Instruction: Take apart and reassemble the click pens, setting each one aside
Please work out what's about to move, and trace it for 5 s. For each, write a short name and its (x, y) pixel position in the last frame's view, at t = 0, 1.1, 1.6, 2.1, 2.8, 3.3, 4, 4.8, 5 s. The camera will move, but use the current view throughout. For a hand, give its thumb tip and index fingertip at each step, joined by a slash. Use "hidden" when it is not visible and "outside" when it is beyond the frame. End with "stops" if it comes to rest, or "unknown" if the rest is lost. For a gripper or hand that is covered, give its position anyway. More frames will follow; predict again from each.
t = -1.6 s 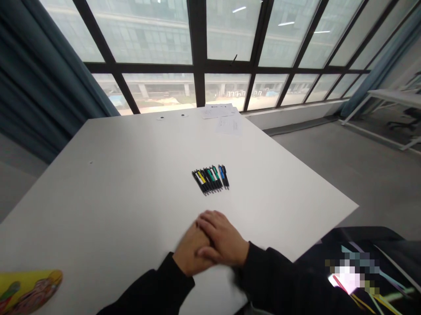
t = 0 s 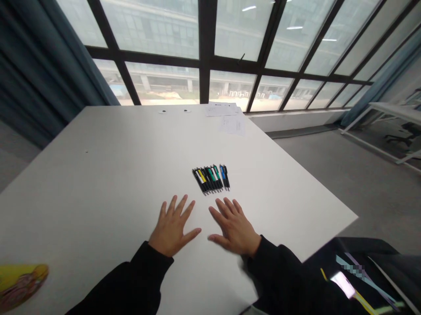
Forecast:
black click pen (barrel): (227, 177) (225, 182) (192, 186) (180, 189) (193, 183) (195, 184) (195, 187) stops
left hand: (198, 229)/(194, 202) (199, 218)/(192, 197) (185, 193)/(184, 186) (179, 191)/(181, 187) (177, 189)/(178, 186) (177, 190)/(177, 190) (175, 189)/(174, 198) (171, 187)/(177, 200) (165, 190)/(184, 192)
right hand: (211, 239)/(210, 208) (222, 182)/(223, 182) (204, 188)/(204, 186) (202, 183)/(202, 179) (210, 180)/(211, 176) (214, 180)/(213, 176) (213, 180)/(218, 185) (211, 179)/(214, 187) (211, 179)/(214, 187)

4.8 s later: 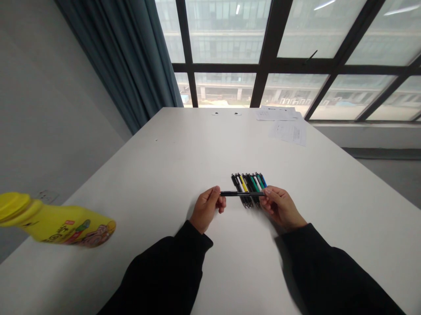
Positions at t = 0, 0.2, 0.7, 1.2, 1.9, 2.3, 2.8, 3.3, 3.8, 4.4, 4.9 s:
black click pen (barrel): (242, 193) (240, 193) (227, 223) (227, 219) (227, 219) (227, 218) (226, 216) (227, 219) (226, 211) (218, 203) (220, 204)
left hand: (219, 186)/(220, 202) (213, 187)/(229, 195) (250, 217)/(241, 235) (250, 215)/(245, 233) (250, 214)/(248, 235) (248, 213)/(249, 233) (244, 210)/(248, 233) (256, 223)/(250, 216) (253, 220)/(247, 219) (246, 212)/(238, 211) (246, 212)/(241, 212)
right hand: (264, 190)/(265, 200) (263, 189)/(264, 199) (255, 217)/(259, 228) (256, 217)/(257, 226) (256, 215)/(253, 223) (256, 214)/(256, 224) (254, 218)/(254, 219) (253, 218)/(251, 216) (252, 223)/(255, 221) (254, 230)/(252, 229) (253, 224)/(247, 222)

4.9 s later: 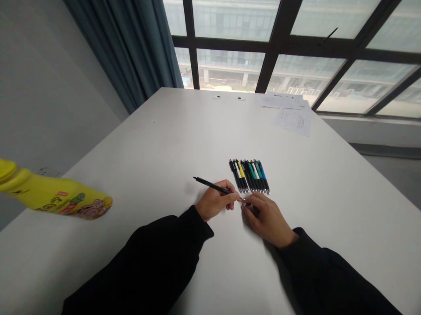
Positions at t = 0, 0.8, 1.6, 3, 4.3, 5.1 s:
black click pen (barrel): (214, 186) (211, 184) (211, 183) (214, 185) (207, 180) (230, 199)
small pen spring: hidden (246, 199) (245, 210) (244, 206) stops
thin pen ink refill: hidden (240, 197) (238, 195) (244, 200) (245, 207) hidden
left hand: (241, 195)/(235, 196) (237, 193)/(233, 193) (236, 190)/(232, 192) (241, 193)/(236, 194) (231, 181)/(226, 184) (249, 208)/(249, 210)
right hand: (246, 208)/(241, 205) (252, 203)/(252, 205) (251, 211)/(248, 211) (254, 205)/(252, 207) (260, 211)/(261, 214) (255, 217)/(250, 210)

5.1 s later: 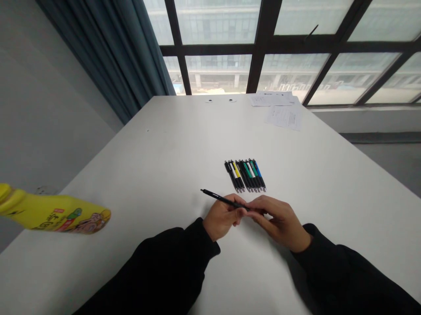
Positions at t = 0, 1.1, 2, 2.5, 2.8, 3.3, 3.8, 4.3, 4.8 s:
black click pen (barrel): (225, 200) (242, 210) (242, 208) (242, 209) (248, 211) (245, 240) (243, 244) (244, 245) (244, 248)
thin pen ink refill: hidden hidden hidden hidden (242, 208) (242, 208) (245, 207) (260, 202) (263, 206)
left hand: (243, 208)/(245, 210) (228, 212)/(232, 209) (227, 211)/(228, 207) (225, 210)/(227, 207) (237, 225)/(235, 219) (251, 245)/(250, 239) (252, 254)/(248, 243) (252, 249)/(248, 236) (251, 254)/(249, 242)
right hand: (251, 216)/(246, 209) (259, 214)/(258, 213) (263, 212)/(260, 208) (264, 213)/(261, 211) (267, 205)/(268, 204) (258, 214)/(254, 207) (255, 212)/(256, 214) (270, 201)/(268, 200) (270, 195)/(278, 204)

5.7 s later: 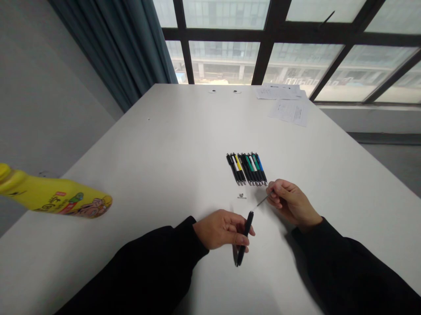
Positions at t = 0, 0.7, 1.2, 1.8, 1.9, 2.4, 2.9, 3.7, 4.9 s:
small pen spring: (242, 198) (242, 198) (242, 198) (242, 198) (243, 198) (259, 202) (260, 204) (259, 206) hidden
thin pen ink refill: (263, 200) (255, 205) hidden hidden hidden hidden hidden hidden hidden
left hand: (253, 245)/(252, 237) (252, 241)/(253, 234) (253, 241)/(254, 233) (252, 241)/(253, 234) (252, 241)/(253, 234) (251, 239)/(252, 232) (252, 240)/(254, 234) (252, 239)/(254, 233) (251, 235)/(249, 233)
right hand: (274, 186)/(275, 194) (254, 214)/(247, 205) (256, 206)/(259, 210) (247, 203)/(247, 202) (246, 202)/(245, 202) (259, 204)/(261, 203) (264, 203)/(263, 202) (264, 202)/(262, 203) (247, 200)/(242, 199)

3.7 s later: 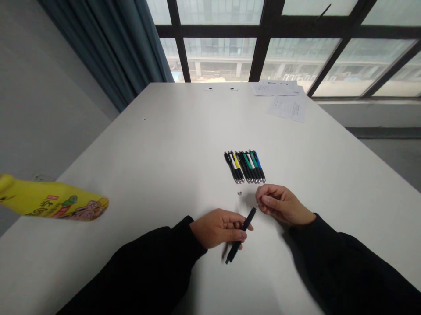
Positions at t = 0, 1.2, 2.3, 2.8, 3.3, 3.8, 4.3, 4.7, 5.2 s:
black click pen (barrel): (241, 235) (241, 233) (240, 237) (238, 240) (240, 236) (239, 220) (240, 200) (251, 211) (249, 215)
small silver pen tip cone: (239, 192) (239, 194) (255, 208) (254, 207) (253, 206) hidden hidden hidden hidden
left hand: (250, 238)/(252, 231) (248, 234)/(248, 231) (250, 237)/(247, 237) (250, 237)/(247, 237) (250, 236)/(246, 234) (245, 224)/(243, 221) (232, 199)/(232, 200) (255, 238)/(250, 227) (258, 236)/(248, 227)
right hand: (261, 200)/(259, 201) (245, 198)/(240, 197) (254, 205)/(256, 210) (253, 207)/(260, 214) (256, 205)/(252, 211) (250, 221)/(248, 203) (256, 201)/(260, 199) (259, 181)/(252, 193) (255, 184)/(249, 203)

